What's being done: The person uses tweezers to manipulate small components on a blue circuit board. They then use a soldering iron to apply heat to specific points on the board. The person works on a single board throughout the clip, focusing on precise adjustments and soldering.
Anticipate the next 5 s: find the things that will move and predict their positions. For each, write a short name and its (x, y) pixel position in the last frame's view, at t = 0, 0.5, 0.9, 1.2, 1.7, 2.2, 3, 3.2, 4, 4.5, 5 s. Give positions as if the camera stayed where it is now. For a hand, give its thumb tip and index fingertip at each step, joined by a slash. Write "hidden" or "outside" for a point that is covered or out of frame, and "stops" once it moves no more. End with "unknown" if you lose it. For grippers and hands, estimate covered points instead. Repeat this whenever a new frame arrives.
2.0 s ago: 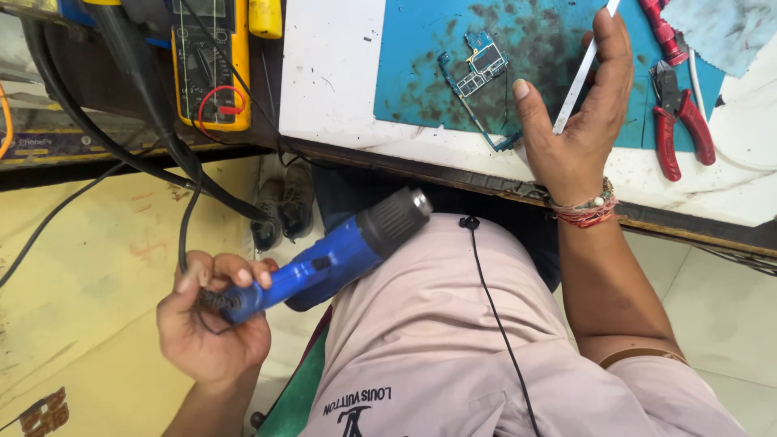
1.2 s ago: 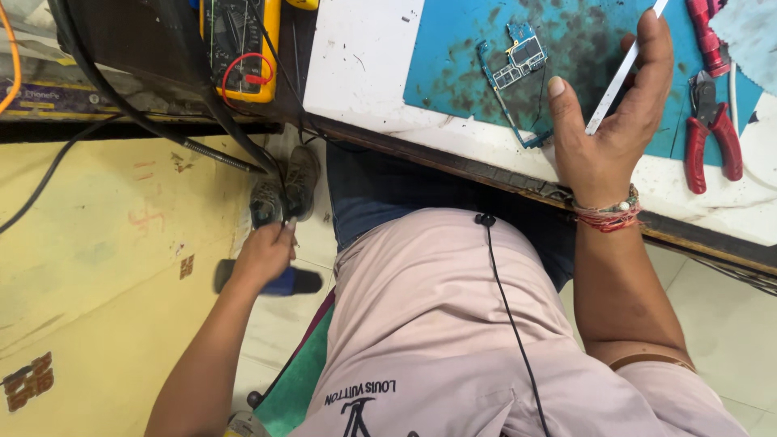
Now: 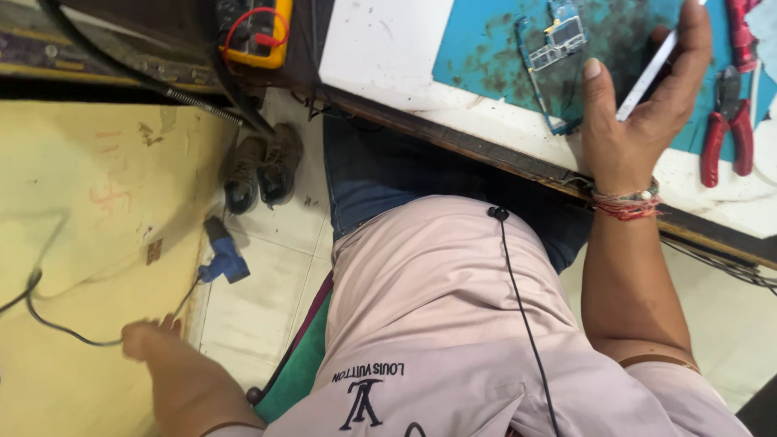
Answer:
blue heat gun: (225, 257) (258, 269) (254, 238) stops
metal tweezers: (652, 67) (651, 80) (651, 92) (650, 80) (642, 47) stops
grey soldering iron: hidden hidden hidden hidden hidden hidden (666, 129) (626, 147) (615, 154) stops
left hand: (129, 318)/(146, 309) (130, 291)/(146, 294) (199, 244)/(205, 252) (340, 188)/(341, 182) outside outside (546, 87)/(548, 64) (538, 86)/(538, 61) (540, 88)/(535, 69) stops
right hand: (593, 73)/(686, 14) (593, 69)/(689, 11) (599, 83)/(690, 36) (624, 76)/(674, 31) (630, 101)/(688, 75) (640, 108)/(674, 93) (647, 115)/(676, 85) (600, 113)/(619, 101) (577, 116)/(597, 116) stops

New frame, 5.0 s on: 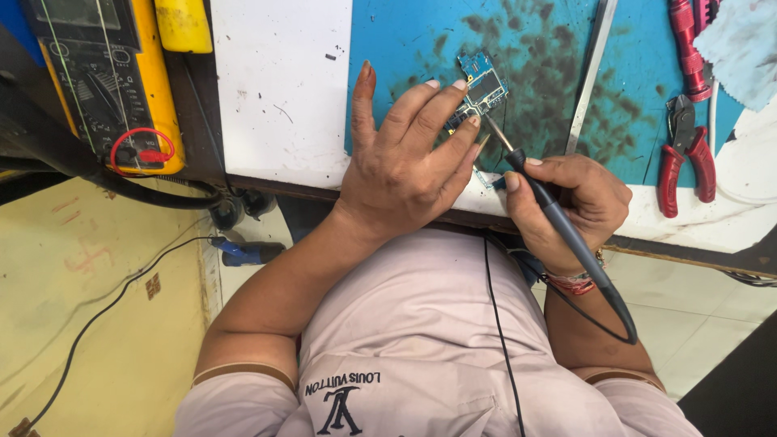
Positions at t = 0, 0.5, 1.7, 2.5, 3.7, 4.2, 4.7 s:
grey soldering iron: (555, 215) (557, 214) (551, 217) (586, 220) (653, 209) (611, 247) (579, 211)
right hand: (515, 171)/(536, 165) (518, 170)/(539, 167) (510, 171)/(530, 163) (552, 159)/(567, 153) (607, 131)/(594, 146) (573, 180)/(583, 176) (525, 157)/(544, 158)

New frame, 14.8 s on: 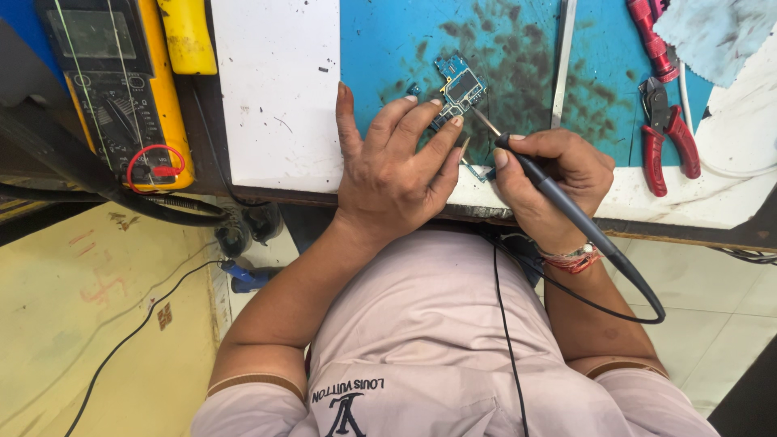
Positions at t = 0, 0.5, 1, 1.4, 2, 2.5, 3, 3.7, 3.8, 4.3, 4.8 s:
grey soldering iron: (554, 195) (555, 196) (554, 197) (553, 197) (554, 197) (553, 198) (554, 198) (601, 207) (608, 205) (557, 207) (543, 205)
blue circuit board: (458, 92) (459, 92) (459, 93) (458, 93) (459, 93) (459, 93) (460, 93) (470, 95) (478, 106) (461, 106) (460, 101)
left hand: (459, 151)/(455, 122) (460, 151)/(456, 122) (460, 152)/(456, 122) (459, 153)/(455, 123) (460, 151)/(456, 122) (462, 152)/(458, 122) (461, 152)/(457, 122) (451, 136)/(456, 77) (447, 134)/(470, 79) (442, 151)/(442, 131) (449, 159)/(444, 135)
right hand: (502, 148)/(518, 143) (502, 149)/(518, 144) (503, 151)/(517, 146) (502, 151)/(516, 146) (501, 152)/(515, 148) (501, 153)/(516, 148) (504, 151)/(517, 147) (556, 151)/(573, 147) (566, 152)/(583, 145) (511, 158)/(524, 155) (489, 160)/(505, 154)

